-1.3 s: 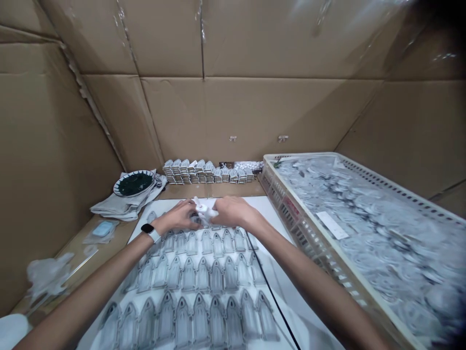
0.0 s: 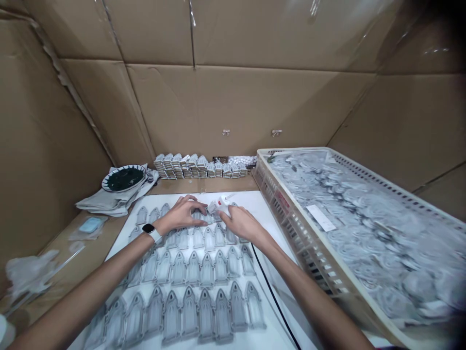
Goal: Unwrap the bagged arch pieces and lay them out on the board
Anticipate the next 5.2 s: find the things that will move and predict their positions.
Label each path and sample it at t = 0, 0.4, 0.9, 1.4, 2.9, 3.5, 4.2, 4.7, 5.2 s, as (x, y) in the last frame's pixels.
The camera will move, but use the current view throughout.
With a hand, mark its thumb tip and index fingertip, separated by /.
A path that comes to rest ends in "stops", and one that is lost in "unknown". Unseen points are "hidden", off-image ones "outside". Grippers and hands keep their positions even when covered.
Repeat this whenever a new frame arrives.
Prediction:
white hot glue gun: (221, 206) (205, 198) (231, 210) (229, 213) (239, 205) (243, 205) (247, 206) stops
left hand: (207, 226)/(205, 215) (206, 225)/(204, 215) (207, 225)/(205, 216) (207, 226)/(206, 216) (205, 225)/(206, 216) (200, 212)/(207, 204) (209, 209)/(213, 210) (211, 207)/(211, 209) (193, 207)/(190, 207)
right hand: (220, 211)/(225, 215) (208, 208)/(211, 204) (229, 214)/(235, 227) (225, 216)/(231, 233) (239, 214)/(243, 222) (240, 210)/(245, 221) (245, 209)/(250, 223) (245, 209)/(249, 224) (243, 211)/(244, 224)

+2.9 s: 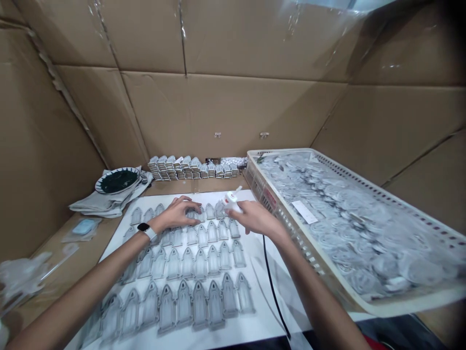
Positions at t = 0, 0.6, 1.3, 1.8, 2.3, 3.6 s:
white hot glue gun: (230, 202) (234, 202) (238, 203) (239, 202) (238, 203) (246, 195)
left hand: (199, 223)/(199, 215) (194, 210)/(200, 203) (202, 208)/(206, 208) (204, 205)/(204, 208) (187, 206)/(184, 206) (207, 204)/(213, 203)
right hand: (229, 210)/(234, 218) (231, 207)/(236, 217) (235, 206)/(240, 219) (236, 206)/(240, 219) (234, 207)/(235, 220) (244, 195)/(235, 209)

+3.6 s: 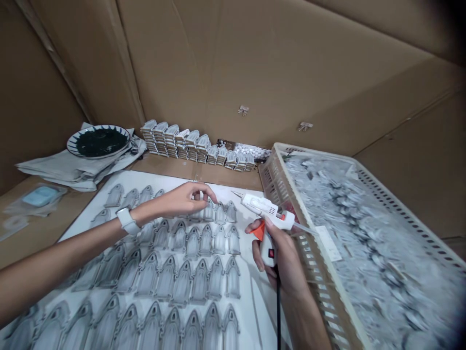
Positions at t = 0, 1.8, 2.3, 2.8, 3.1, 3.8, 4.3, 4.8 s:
white hot glue gun: (267, 214) (276, 229) (272, 223) (267, 217) (254, 219) (237, 218) (233, 215) (231, 212)
left hand: (207, 206)/(215, 205) (194, 189)/(193, 188) unknown
right hand: (267, 216)/(245, 228) (255, 230)/(254, 231) unknown

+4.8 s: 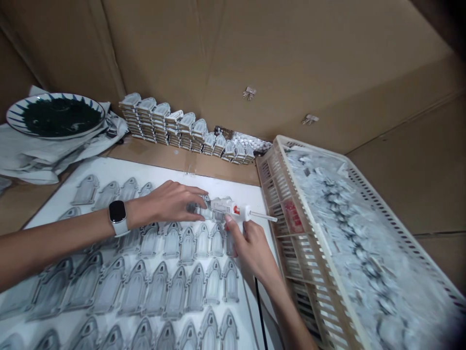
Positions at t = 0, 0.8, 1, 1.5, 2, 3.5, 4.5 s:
white hot glue gun: (231, 211) (215, 191) (243, 199) (238, 222) (236, 217) (248, 216) (244, 207)
left hand: (202, 217)/(203, 209) (203, 220)/(203, 209) (205, 221)/(204, 209) (204, 221)/(205, 208) (203, 221)/(204, 207) (217, 224)/(215, 210) (216, 226)/(215, 209)
right hand: (228, 217)/(226, 229) (220, 206)/(227, 209) (233, 213)/(242, 225) (235, 228)/(243, 250) (232, 224)/(237, 244) (245, 221)/(241, 235) (241, 224)/(248, 227)

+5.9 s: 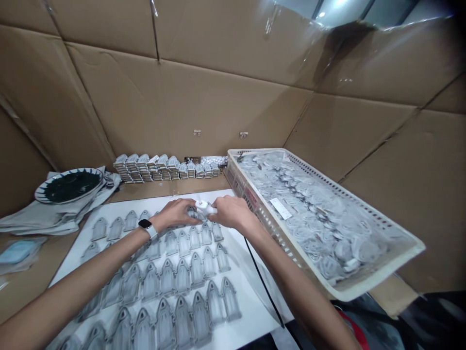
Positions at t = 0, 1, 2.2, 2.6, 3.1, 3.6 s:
white hot glue gun: (204, 209) (227, 205) (233, 202) (233, 210) (231, 208) (215, 206)
left hand: (201, 222)/(198, 212) (212, 218)/(209, 211) stops
right hand: (212, 216)/(215, 212) (224, 208)/(227, 218) (230, 207)/(234, 217) (230, 212)/(233, 227) (227, 213)/(232, 223) (222, 213)/(224, 211)

